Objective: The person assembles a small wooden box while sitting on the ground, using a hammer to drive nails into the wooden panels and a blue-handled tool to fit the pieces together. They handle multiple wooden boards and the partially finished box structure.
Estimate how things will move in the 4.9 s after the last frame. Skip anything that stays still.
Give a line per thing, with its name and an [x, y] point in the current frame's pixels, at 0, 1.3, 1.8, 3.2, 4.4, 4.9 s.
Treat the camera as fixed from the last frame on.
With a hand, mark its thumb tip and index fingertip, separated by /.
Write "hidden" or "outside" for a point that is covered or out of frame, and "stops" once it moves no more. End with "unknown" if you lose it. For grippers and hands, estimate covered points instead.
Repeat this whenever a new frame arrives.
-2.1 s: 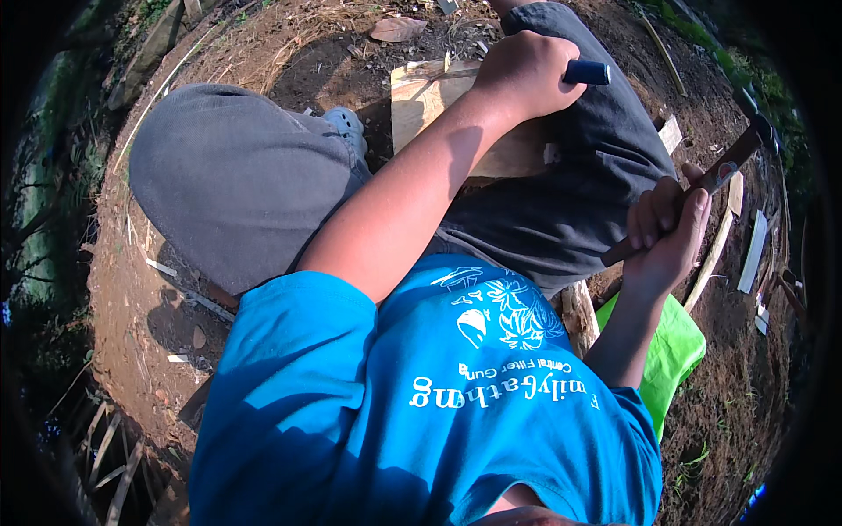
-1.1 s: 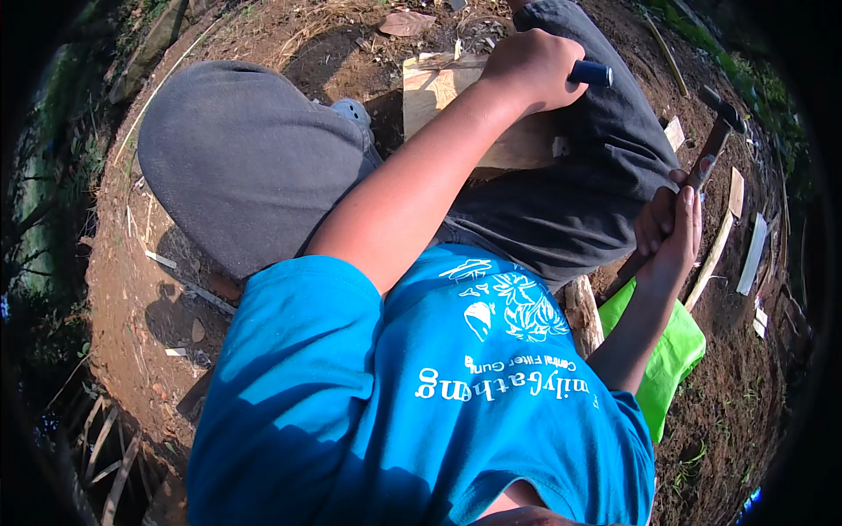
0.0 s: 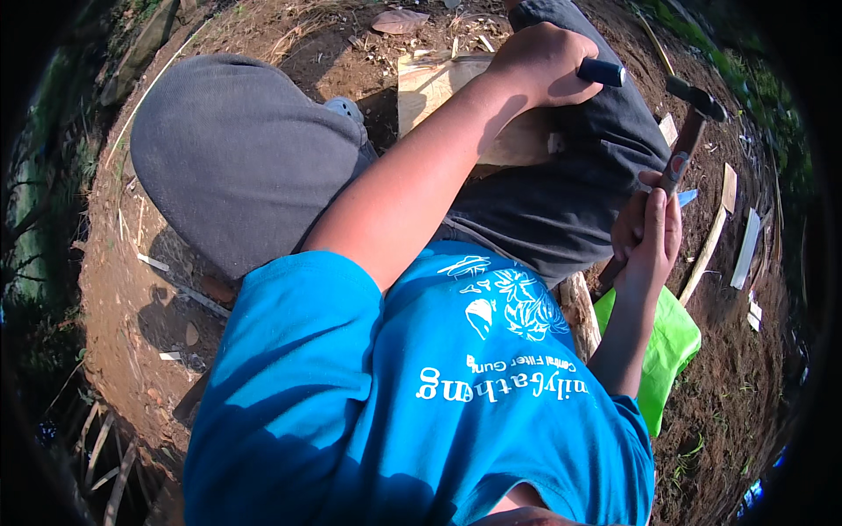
wooden-handled hammer: [676, 168] [689, 182] [687, 192] [672, 189] [633, 188] [678, 221]
blue-handled chisel: [592, 71] [606, 90] [585, 82] [586, 83] [558, 79] [599, 99]
left hand: [598, 83]/[584, 67] [603, 98]/[592, 80] [581, 94]/[571, 76] [580, 93]/[571, 77] [550, 83]/[541, 70] [599, 99]/[585, 87]
right hand: [663, 192]/[645, 174] [671, 199]/[658, 180] [656, 203]/[643, 188] [648, 206]/[633, 186] [615, 205]/[598, 193] [662, 233]/[650, 214]

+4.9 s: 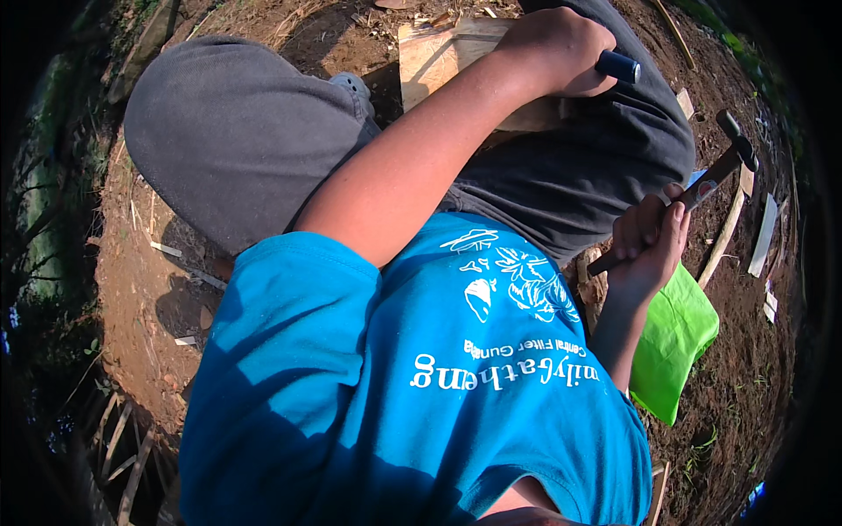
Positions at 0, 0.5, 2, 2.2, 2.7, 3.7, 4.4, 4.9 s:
wooden-handled hammer: [697, 193] [689, 181] [677, 132] [619, 121] [724, 130] [699, 100] [707, 93] [644, 76]
blue-handled chisel: [609, 63] [594, 49] [588, 24] [578, 23] [598, 10] [585, 8] [589, 0] [576, 8]
left hand: [609, 63]/[594, 51] [586, 52]/[573, 39] [578, 22]/[565, 17] [571, 26]/[557, 18] [596, 10]/[585, 3] [575, 5]/[566, 6] outside [569, 8]/[558, 3]
right hand: [682, 205]/[668, 184] [656, 179]/[644, 160] [659, 147]/[637, 130] [626, 139]/[606, 127] [709, 144]/[694, 121] [681, 110]/[662, 94] [691, 107]/[670, 85] [648, 99]/[629, 90]

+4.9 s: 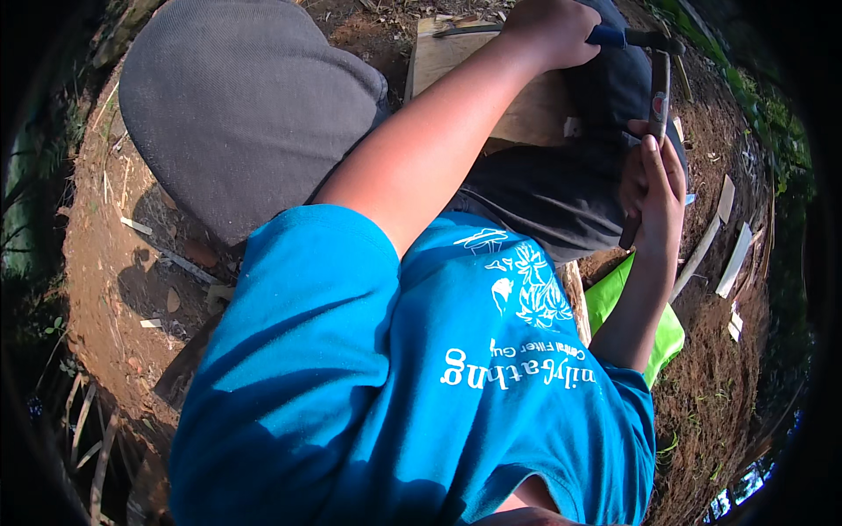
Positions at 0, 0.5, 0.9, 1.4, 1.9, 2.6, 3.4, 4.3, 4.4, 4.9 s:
wooden-handled hammer: [658, 116] [640, 107] [714, 140] [719, 130] [690, 106] [699, 122] [723, 130] [650, 94] [693, 103] [660, 94]
blue-handled chisel: [601, 36] [583, 25] [614, 29] [609, 27] [595, 24] [603, 30] [620, 29] [596, 24] [595, 23] [570, 19]
left hand: [596, 35]/[584, 27] [577, 28]/[565, 19] [613, 29]/[601, 22] [606, 22]/[595, 20] [591, 22]/[579, 18] [593, 30]/[580, 22] [610, 29]/[601, 23] [592, 28]/[582, 19] [590, 27]/[580, 18] [565, 21]/[556, 16]
right hand: [657, 138]/[640, 124] [645, 126]/[628, 115] [705, 154]/[688, 130] [692, 126]/[673, 107] [684, 122]/[666, 104] [688, 136]/[669, 116] [695, 128]/[675, 109] [660, 113]/[642, 102] [678, 115]/[660, 100] [658, 114]/[639, 101]

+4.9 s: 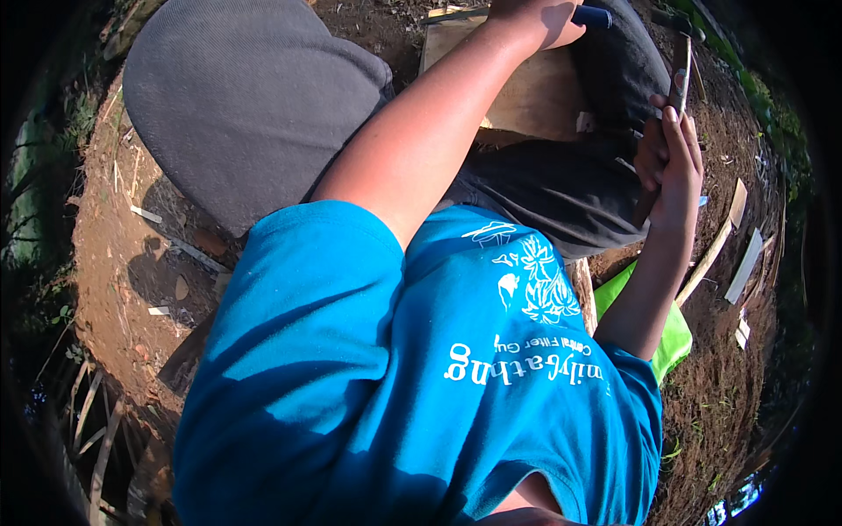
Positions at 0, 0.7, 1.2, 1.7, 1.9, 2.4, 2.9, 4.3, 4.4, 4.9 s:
wooden-handled hammer: [676, 95] [747, 129] [740, 132] [716, 111] [665, 95] [718, 123] [707, 126] [703, 120] stops
blue-handled chisel: [587, 16] [629, 20] [621, 23] [598, 13] [584, 14] [675, 110] [645, 79] [628, 83] [624, 78] [612, 83]
left hand: [581, 18]/[573, 13] [618, 20]/[608, 14] [609, 22]/[598, 16] [592, 17]/[580, 8] [585, 20]/[572, 11] [644, 120]/[667, 91] outside [391, 513]/[422, 505] [533, 348]/[520, 329] [473, 2]/outside
right hand: [673, 115]/[654, 101] [741, 144]/[722, 116] [704, 124]/[684, 105] [687, 112]/[666, 98] [664, 112]/[644, 100] [690, 109]/[691, 108] [679, 113]/[684, 111] [667, 109]/[676, 107] stops

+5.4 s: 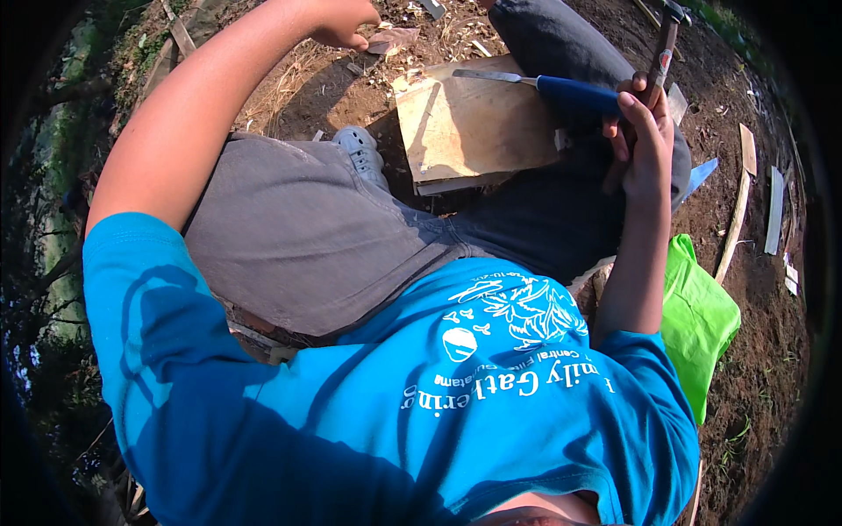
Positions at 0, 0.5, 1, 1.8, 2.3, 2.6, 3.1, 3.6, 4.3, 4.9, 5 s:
wooden-handled hammer: [655, 79] [643, 81] [599, 60] [688, 126] [761, 275] [741, 366] [731, 316] [721, 247] [706, 243] stops
blue-handled chisel: [559, 89] [550, 89] [515, 72] [573, 119] [659, 185] [662, 276] [639, 249] [635, 201] [622, 207] [638, 211] [636, 209]
small wooden box: [476, 125] [476, 125] [476, 125] [476, 125] [499, 97] [508, 86] [508, 92] [485, 54] [450, 46] [490, 47] [485, 47]
left hand: [357, 45]/[380, 27] [417, 71]/[429, 54] [490, 90]/[519, 72] [514, 62]/[487, 26] [488, 59]/[472, 42] [491, 49]/[461, 36] [515, 56]/[491, 52] [478, 9]/[479, 13] outside outside/[469, 5] outside/[465, 9]
right hand: [624, 91]/[632, 81] [610, 88]/[619, 80] [547, 50]/[566, 53] [643, 108]/[659, 108] [728, 237]/[735, 241] [727, 331]/[727, 327] [708, 281]/[714, 286] [696, 225]/[705, 224] [680, 217]/[690, 218] stops

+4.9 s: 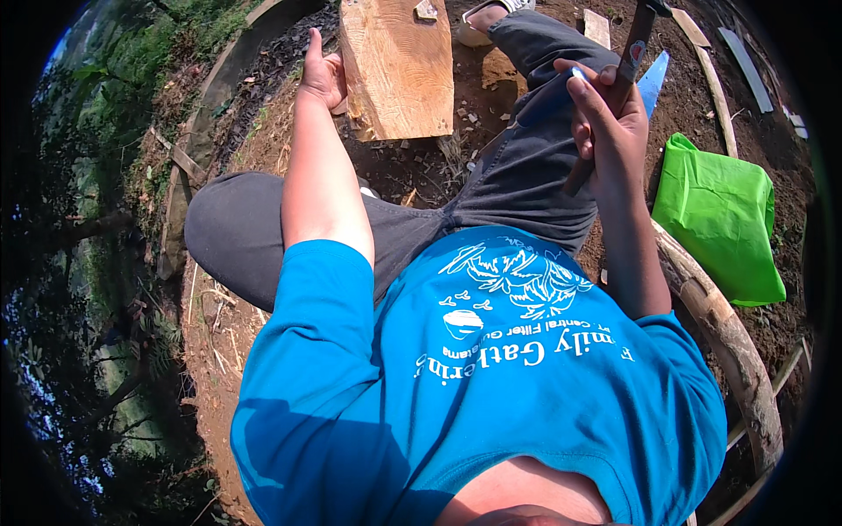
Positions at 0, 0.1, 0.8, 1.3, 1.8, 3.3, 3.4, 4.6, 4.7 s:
wooden-handled hammer: [621, 83] [620, 81] [621, 85] [603, 73] [600, 82] [586, 94] [583, 93] [579, 63] [578, 57]
blue-handled chisel: [542, 100] [539, 99] [544, 102] [531, 99] [533, 99] [533, 98] [529, 98] [515, 97] [512, 92]
small wooden box: [399, 68] [395, 70] [414, 73] [394, 76] [394, 72] [366, 89] [363, 91] [403, 73] [399, 70]
left hand: [311, 29]/[368, 46] [302, 27]/[368, 50] [317, 19]/[382, 33] [323, 28]/[361, 37] [362, 47]/[366, 49] [371, 127]/[375, 105] [371, 128]/[376, 107] [367, 65]/[361, 73] [375, 61]/[370, 66]
right hand: [576, 78]/[599, 78] [576, 77]/[600, 78] [578, 81]/[597, 82] [558, 76]/[572, 73] [556, 78]/[576, 76] [553, 78]/[562, 79] [549, 75]/[557, 75] [553, 68]/[561, 67] [552, 64]/[557, 61]

